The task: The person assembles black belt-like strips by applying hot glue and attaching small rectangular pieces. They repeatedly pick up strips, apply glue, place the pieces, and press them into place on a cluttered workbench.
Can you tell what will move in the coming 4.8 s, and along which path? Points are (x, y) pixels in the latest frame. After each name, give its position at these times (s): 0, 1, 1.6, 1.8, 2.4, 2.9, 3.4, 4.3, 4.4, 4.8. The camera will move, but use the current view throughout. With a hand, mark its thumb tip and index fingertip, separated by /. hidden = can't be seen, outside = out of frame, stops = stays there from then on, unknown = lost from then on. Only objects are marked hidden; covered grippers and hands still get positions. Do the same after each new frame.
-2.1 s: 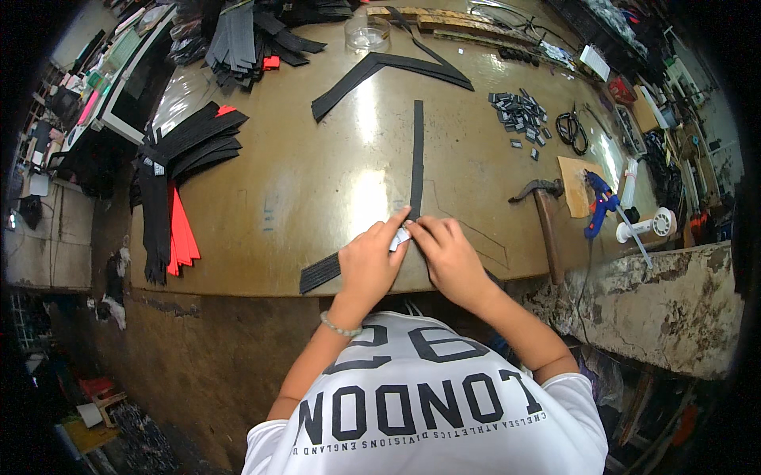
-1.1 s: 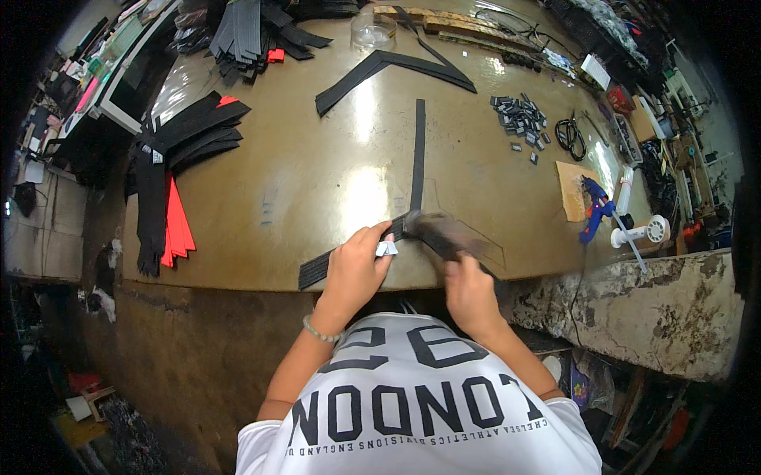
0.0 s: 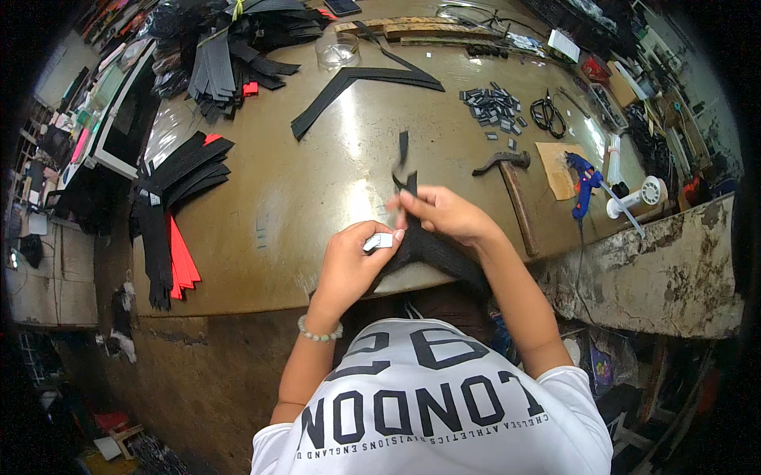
black Y-shaped strap assembly: (413, 241) (401, 226) (398, 224) (398, 225) (397, 217) stops
blue hot glue gun: (585, 178) (585, 178) (587, 178) (565, 151) (443, 187) (493, 196) (594, 188) stops
left hand: (397, 240)/(387, 237) (386, 244)/(396, 216) (383, 233)/(384, 215) (386, 246)/(385, 229) (383, 235)/(384, 219) (385, 230)/(382, 213) (403, 252)/(391, 198) (389, 238)/(396, 235) (393, 240)/(400, 234) (402, 248)/(402, 241)
right hand: (391, 205)/(391, 213) (415, 271)/(399, 258) (583, 180)/(593, 180) (568, 154)/(566, 154) (442, 202)/(455, 170) (497, 212)/(500, 197) (434, 252)/(434, 217) (420, 238)/(427, 231) (410, 244)/(415, 234) (428, 246)/(423, 224)

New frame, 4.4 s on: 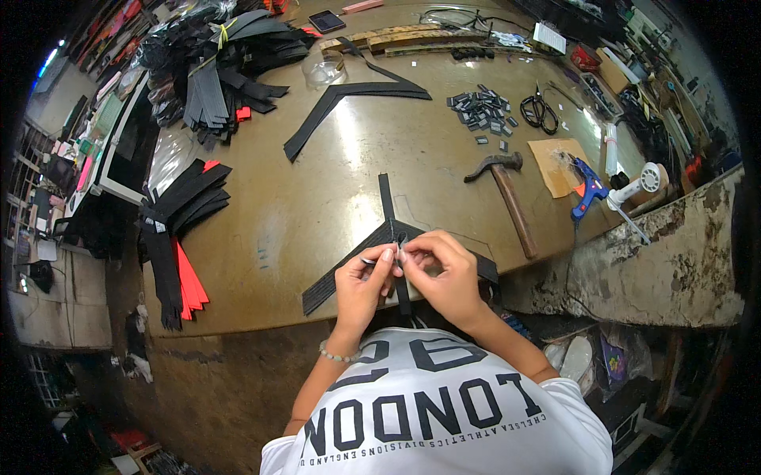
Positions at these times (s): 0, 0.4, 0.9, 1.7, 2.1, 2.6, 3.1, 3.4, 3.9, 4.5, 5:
wooden-handled hammer: (505, 190) (505, 190) (505, 190) (505, 190) (505, 190) (505, 190) (505, 190) (505, 190) (508, 187) (421, 242) (515, 194)
bunch of small white labels: (370, 261) (381, 264) (376, 273) (371, 239) (368, 225) (378, 255) (374, 234) (383, 239) (370, 238) (353, 237) (378, 233)
single small white label: (397, 253) (406, 256) (405, 258) (396, 231) (396, 230) (397, 232) (402, 232) (408, 233) (407, 234) (400, 234) (394, 234)
left hand: (387, 253)/(395, 247) (397, 260)/(397, 253) (398, 266)/(397, 260) (391, 233)/(377, 236) (388, 229)/(370, 228) (386, 260)/(384, 248) (388, 240)/(378, 233) (392, 239)/(381, 237) (397, 243)/(396, 220) (358, 230)/(357, 222) (391, 231)/(377, 226)
right hand: (404, 257)/(407, 246) (420, 257)/(415, 236) (413, 261)/(407, 252) (400, 233)/(414, 236) (399, 234)/(414, 237) (397, 234)/(414, 238) (404, 239)/(406, 226) (401, 203)/(392, 197) (506, 188)/(524, 177) (416, 255)/(434, 252) (511, 198)/(527, 202)

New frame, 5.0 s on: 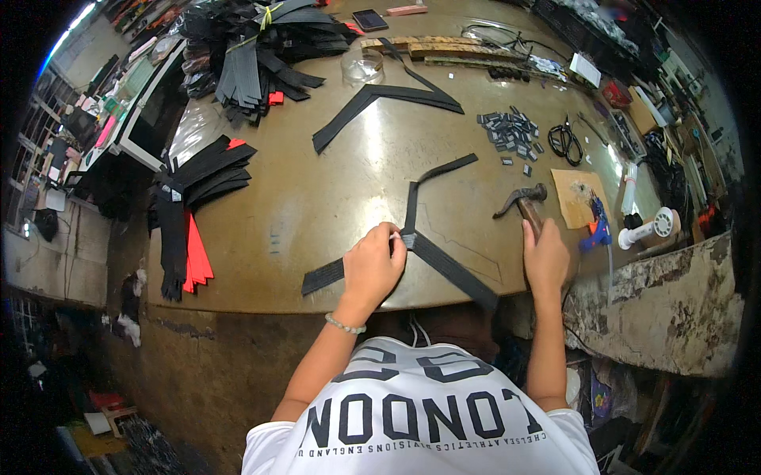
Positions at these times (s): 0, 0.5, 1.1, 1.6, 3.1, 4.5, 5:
black Y-shaped strap assembly: (410, 239) (422, 239) (171, 194) (176, 186) stops
blue hot glue gun: (598, 222) (598, 222) (598, 222) (598, 222) (598, 222) (609, 213) (600, 187)
long narrow black strip: (413, 74) (413, 74) (413, 74) (413, 74) (414, 227) (398, 209) (397, 209)
bunch of small white labels: (394, 236) (395, 234) hidden hidden (383, 292) (387, 310) (391, 311)
single small white label: (409, 240) (433, 244) (179, 193) stops
left hand: (406, 237)/(393, 230) (404, 241)/(400, 233) (165, 193)/(166, 195) (398, 91)/(394, 88) (399, 294)/(389, 290) (408, 310)/(404, 294) (411, 312)/(409, 293)
right hand: (527, 222)/(542, 229) (529, 222)/(545, 226) (533, 222)/(551, 220) (522, 225)/(536, 233) (413, 203)/(417, 210) (603, 219)/(607, 230) (586, 191)/(604, 192)

